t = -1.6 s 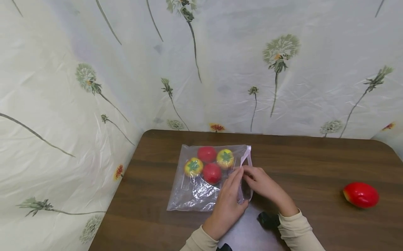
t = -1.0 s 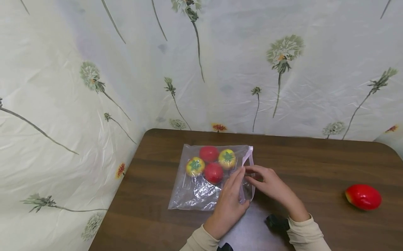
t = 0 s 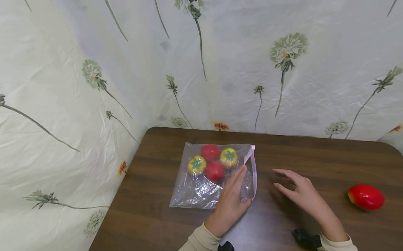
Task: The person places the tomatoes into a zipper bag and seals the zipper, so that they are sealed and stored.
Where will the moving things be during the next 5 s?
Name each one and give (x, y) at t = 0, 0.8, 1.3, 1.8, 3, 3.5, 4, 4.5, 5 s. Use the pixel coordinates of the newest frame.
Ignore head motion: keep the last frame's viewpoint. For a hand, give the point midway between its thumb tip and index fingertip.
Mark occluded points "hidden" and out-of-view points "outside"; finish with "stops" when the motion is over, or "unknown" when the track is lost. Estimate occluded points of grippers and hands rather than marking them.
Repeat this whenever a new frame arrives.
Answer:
red oval tomato: (366, 197) (366, 197) (366, 197) (368, 197) (351, 193) (333, 192) (318, 191) (305, 190) (292, 187)
right hand: (278, 175) (320, 178) (343, 180) (367, 184) (357, 185) (338, 186) (322, 186) (310, 186) (296, 183)

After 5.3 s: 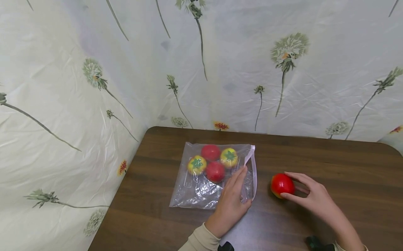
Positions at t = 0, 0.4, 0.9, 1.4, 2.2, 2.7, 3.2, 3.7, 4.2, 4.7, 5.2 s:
red oval tomato: (283, 185) (270, 182) (260, 179) (252, 178) (243, 175) (242, 176) (239, 175) (233, 176) (227, 178) stops
right hand: (287, 182) (276, 179) (265, 176) (258, 175) (250, 174) (255, 174) (254, 177) (250, 176) (247, 175) (248, 176) (254, 181)

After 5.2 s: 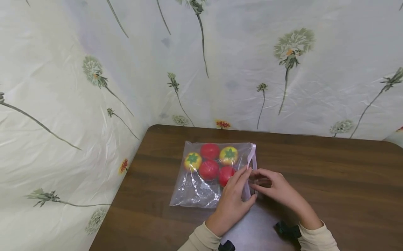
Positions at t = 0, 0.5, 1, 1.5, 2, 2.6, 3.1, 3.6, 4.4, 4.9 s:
clear zipper bag with pink seal: (215, 175) (215, 176) (215, 176) (215, 177) (216, 178) (229, 180) (230, 182) (232, 183) (231, 183) (235, 186)
red oval tomato: (228, 176) (228, 176) (228, 176) (228, 176) (228, 176) (242, 176) (242, 178) (243, 180) (240, 176) (244, 174)
left hand: (260, 179) (260, 180) (260, 180) (260, 178) (251, 164) (246, 137) (256, 138) (260, 139) (241, 130) (231, 130)
right hand: (256, 180) (264, 193) (262, 207) (261, 206) (266, 203) (281, 192) (283, 194) (283, 194) (288, 178) (291, 163)

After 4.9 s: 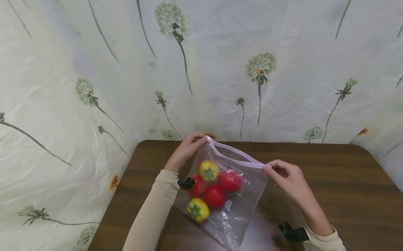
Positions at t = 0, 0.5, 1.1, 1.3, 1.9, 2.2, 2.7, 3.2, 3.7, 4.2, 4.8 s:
clear zipper bag with pink seal: (222, 192) (226, 197) (228, 200) (230, 201) (234, 201) stops
red oval tomato: (229, 181) (233, 186) (239, 188) (240, 188) (244, 190) (245, 190) (246, 192) stops
left hand: (215, 140) (203, 148) (197, 154) (198, 155) (202, 156) (202, 156) (203, 156) (204, 157) stops
right hand: (269, 167) (271, 162) (271, 158) (272, 159) (276, 159) (275, 160) (275, 160) (277, 158) (277, 153) (250, 150) (221, 154)

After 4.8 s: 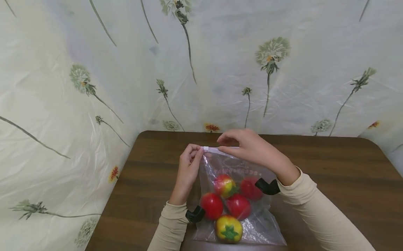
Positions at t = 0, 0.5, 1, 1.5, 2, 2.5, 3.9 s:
red oval tomato: (253, 188) (253, 188) (254, 189) (256, 192) stops
right hand: (226, 147) (217, 148) (214, 149) (215, 150) (217, 151) (218, 153) (219, 154)

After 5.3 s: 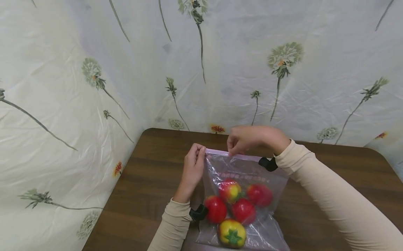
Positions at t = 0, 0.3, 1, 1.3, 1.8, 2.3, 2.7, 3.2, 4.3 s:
clear zipper bag with pink seal: (243, 200) (243, 200) (243, 200) (242, 200) (241, 199) (241, 199) (239, 198) (238, 197) (236, 196)
red oval tomato: (259, 195) (259, 195) (259, 195) (258, 195) (257, 193) (256, 193) (254, 191) (253, 191) (251, 189)
right hand: (240, 155) (237, 155) (238, 155) (241, 155) (248, 155) (255, 156) (260, 156) (265, 156) (281, 158)

